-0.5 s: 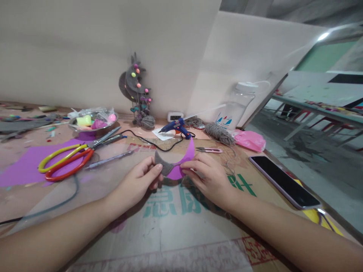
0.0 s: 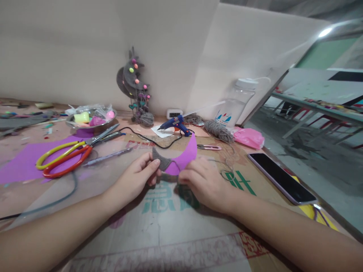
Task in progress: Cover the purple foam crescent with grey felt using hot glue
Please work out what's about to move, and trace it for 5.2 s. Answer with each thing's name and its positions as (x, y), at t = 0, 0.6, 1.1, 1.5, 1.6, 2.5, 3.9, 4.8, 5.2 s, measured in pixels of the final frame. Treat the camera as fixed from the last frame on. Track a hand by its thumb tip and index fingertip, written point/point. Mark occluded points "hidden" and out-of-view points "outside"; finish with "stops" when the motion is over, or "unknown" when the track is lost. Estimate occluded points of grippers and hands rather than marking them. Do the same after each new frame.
purple foam crescent with grey tip: (177, 165) (176, 160) (174, 150) (174, 174) (177, 175) (184, 188) (181, 180) (182, 186) (182, 188)
small pink thread snips: (210, 147) (210, 147) (210, 147) (210, 147) (210, 147) (210, 147) (210, 147) (203, 147) (203, 145)
grey yarn strand: (179, 169) (175, 169) (174, 166) (181, 160) (182, 159) (186, 161) (182, 164) (187, 158) (187, 158)
left hand: (163, 161)/(160, 168) (160, 157)/(156, 165) (157, 155)/(157, 162) (160, 160)/(160, 166) (161, 162)/(161, 168) (162, 169)/(158, 178) (162, 166)/(158, 174) (165, 167)/(159, 180) (166, 168)/(158, 180)
right hand: (185, 180)/(181, 182) (181, 220)/(191, 214) (178, 169)/(175, 161) (191, 157)/(190, 160) (193, 153)/(192, 155) (192, 155)/(189, 152) (187, 164)/(181, 160) (205, 147)/(199, 142) (205, 147)/(202, 147)

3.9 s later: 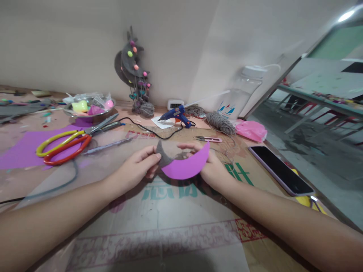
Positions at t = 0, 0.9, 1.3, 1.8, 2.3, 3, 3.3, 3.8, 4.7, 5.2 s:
purple foam crescent with grey tip: (180, 169) (182, 176) (182, 177) (176, 176) (175, 175) (178, 177) (174, 171) (169, 164) (175, 175) (175, 176)
small pink thread snips: (210, 139) (204, 138) (204, 136) (184, 158) (184, 159) (180, 159) (191, 159) (189, 185) (187, 158) (181, 163)
grey yarn strand: (183, 154) (188, 149) (188, 149) hidden hidden hidden (183, 150) (187, 151) hidden hidden
left hand: (162, 155)/(158, 163) (165, 156)/(159, 169) (166, 158)/(158, 170) (167, 158)/(161, 168) (166, 157)/(159, 167) (170, 166)/(171, 168) (166, 160)/(165, 168) (156, 147)/(155, 154) (165, 156)/(158, 171) (165, 157)/(160, 168)
right hand: (187, 154)/(181, 151) (206, 138)/(200, 133) (206, 138)/(203, 139) (188, 162)/(175, 149) (187, 163)/(180, 150) (183, 165)/(177, 151) (182, 167)/(187, 159) (187, 170)/(189, 174) (187, 163)/(182, 150) (185, 164)/(179, 158)

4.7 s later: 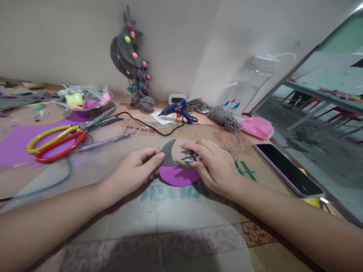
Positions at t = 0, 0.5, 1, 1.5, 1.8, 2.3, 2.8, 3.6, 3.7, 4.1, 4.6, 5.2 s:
small pink thread snips: (191, 157) (183, 162) (182, 163) (183, 165) (183, 163) stops
right hand: (190, 162)/(184, 148) (188, 163)/(181, 156) stops

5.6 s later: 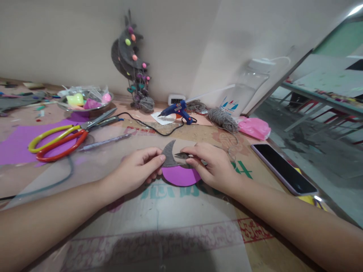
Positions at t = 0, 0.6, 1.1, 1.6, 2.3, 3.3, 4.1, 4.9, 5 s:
small pink thread snips: (185, 156) (193, 144) (187, 156) (184, 160) (182, 162) (200, 146) (201, 138) stops
grey yarn strand: hidden hidden hidden hidden hidden (178, 163) (184, 170) (207, 144) (213, 149)
left hand: (166, 157)/(163, 167) (163, 152)/(161, 162) (165, 151)/(160, 164) (164, 152)/(162, 163) (164, 152)/(162, 163) (169, 158)/(168, 152) (167, 153)/(162, 162) (167, 152)/(159, 163) (168, 152)/(159, 164)
right hand: (187, 160)/(182, 153) (193, 149)/(189, 141) (187, 158)/(181, 151) (185, 163)/(179, 159) (184, 164)/(176, 161) (183, 159)/(182, 149) (187, 160)/(174, 146) (248, 121)/(241, 125) (259, 129)/(243, 133)

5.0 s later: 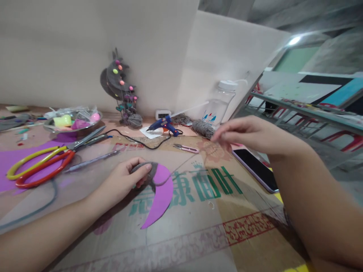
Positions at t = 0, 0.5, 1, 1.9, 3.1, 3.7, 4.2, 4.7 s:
purple foam crescent with grey tip: (163, 189) (164, 191) (163, 192) (165, 190) (159, 186) (157, 189) (156, 191) (156, 192)
blue hot glue gun: (163, 123) (163, 123) (163, 123) (163, 123) (201, 135) (190, 173) (186, 179) (185, 180)
grey yarn strand: (190, 158) (204, 194) (205, 187) (207, 187) (198, 210) stops
right hand: (224, 139)/(215, 142) (209, 140)/(213, 143) (213, 127)/(211, 131) (202, 123)/(201, 125) (191, 143)/(189, 147) (184, 182)/(189, 182) (178, 190)/(190, 186) (177, 192)/(187, 188)

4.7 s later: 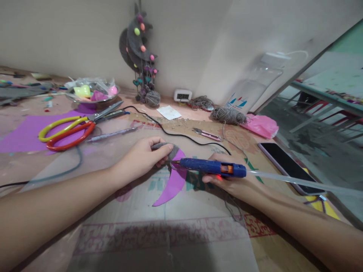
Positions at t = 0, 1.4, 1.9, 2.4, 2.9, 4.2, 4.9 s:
blue hot glue gun: (212, 167) (215, 162) (217, 159) (219, 157) (238, 132) (187, 103) (187, 103)
grey yarn strand: (227, 204) (227, 204) (227, 204) (227, 204) (227, 204) (227, 204) (189, 167)
right hand: (200, 178)/(210, 176) (206, 171)/(216, 171) (206, 167)/(213, 168) (206, 165)/(208, 164) (232, 132)/(228, 150) (202, 107)/(206, 109) (194, 166)/(189, 168)

